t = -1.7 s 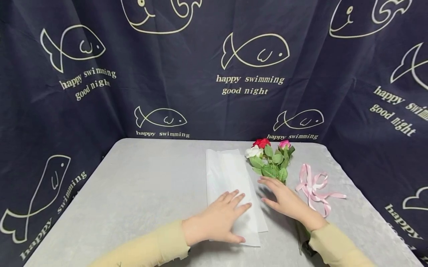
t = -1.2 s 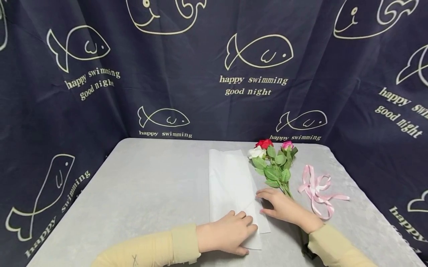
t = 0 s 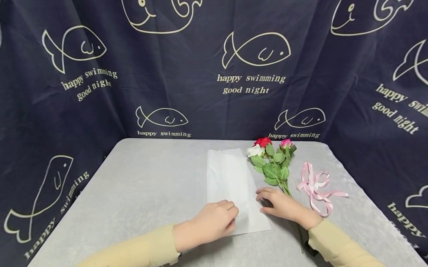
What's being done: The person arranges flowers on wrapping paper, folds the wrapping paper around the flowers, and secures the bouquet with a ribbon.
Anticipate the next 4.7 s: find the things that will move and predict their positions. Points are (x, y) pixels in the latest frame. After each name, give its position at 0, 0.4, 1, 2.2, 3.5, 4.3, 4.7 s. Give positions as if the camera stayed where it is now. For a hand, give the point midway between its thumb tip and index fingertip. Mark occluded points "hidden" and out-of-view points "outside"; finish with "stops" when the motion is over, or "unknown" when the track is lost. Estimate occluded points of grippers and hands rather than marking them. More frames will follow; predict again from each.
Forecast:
white wrapping paper: (231, 190) (230, 191) (222, 189) (211, 188) (209, 190) stops
left hand: (235, 220) (214, 208) (184, 214) (163, 237) (200, 178) (199, 182) (199, 182)
right hand: (263, 206) (263, 206) (263, 203) (263, 202) (236, 210) (232, 219) (237, 215)

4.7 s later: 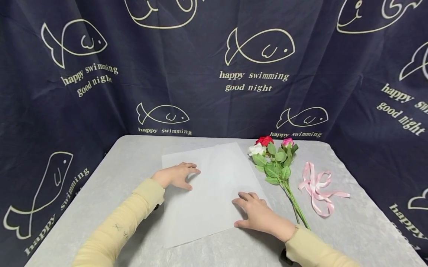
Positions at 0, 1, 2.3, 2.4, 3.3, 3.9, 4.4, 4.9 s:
red rose: (278, 171) (278, 171) (278, 171) (278, 171) (278, 171) (279, 172) (280, 170) (288, 163)
left hand: (200, 181) (199, 189) (204, 218) stops
right hand: (238, 214) (245, 206) (255, 199) (256, 199) (289, 189) (292, 191) (294, 188) (298, 180)

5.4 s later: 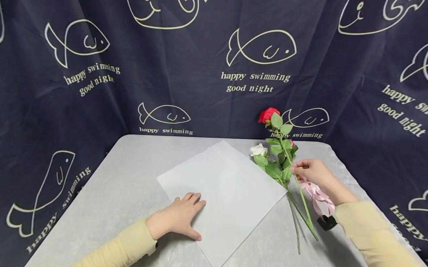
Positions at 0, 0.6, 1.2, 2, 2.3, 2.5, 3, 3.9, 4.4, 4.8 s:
red rose: (288, 154) (262, 151) (234, 157) (218, 170) (217, 172) stops
left hand: (207, 220) (210, 224) (214, 229) stops
right hand: (296, 169) (271, 165) (241, 173) (224, 185) (222, 185) (222, 186) (223, 187) (266, 175) (292, 182) (296, 189)

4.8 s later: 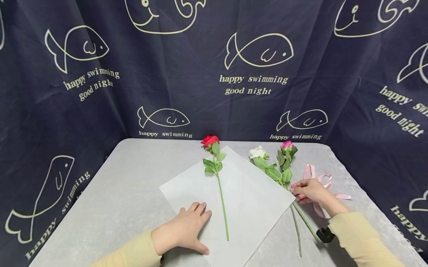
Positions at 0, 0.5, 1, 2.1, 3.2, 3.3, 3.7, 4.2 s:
white rose: (280, 182) (280, 181) (280, 182) (285, 178) (279, 157) (277, 156) (265, 152) (247, 154)
right hand: (296, 191) (291, 189) (290, 190) (295, 183) (288, 162) (285, 161) (271, 157) (252, 160)

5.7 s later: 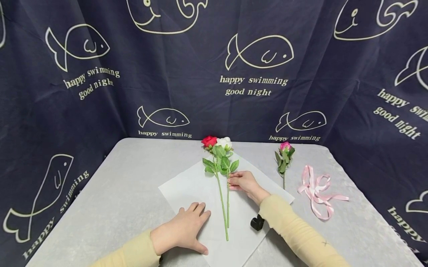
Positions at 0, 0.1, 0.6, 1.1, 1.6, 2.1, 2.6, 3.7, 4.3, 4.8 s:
pink rose: (284, 186) (284, 186) (284, 186) (284, 186) (284, 186) (284, 186) (285, 185) (290, 186) (288, 177) (272, 172)
right hand: (232, 179) (232, 179) (234, 180) (250, 175) (274, 174) (287, 180) (288, 184) (292, 177) (290, 165) (275, 159)

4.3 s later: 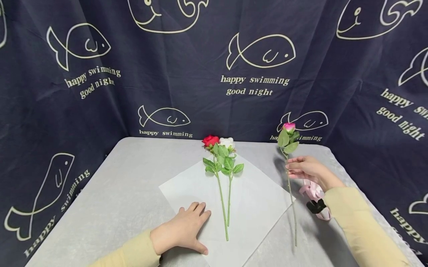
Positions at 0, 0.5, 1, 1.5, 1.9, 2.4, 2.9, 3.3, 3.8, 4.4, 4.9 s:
pink rose: (289, 178) (272, 172) (251, 173) (235, 178) (230, 185) (230, 187) stops
right hand: (291, 166) (276, 159) (255, 160) (241, 166) (235, 173) (235, 176) (234, 177) (241, 181) (244, 219) (244, 258) (244, 248)

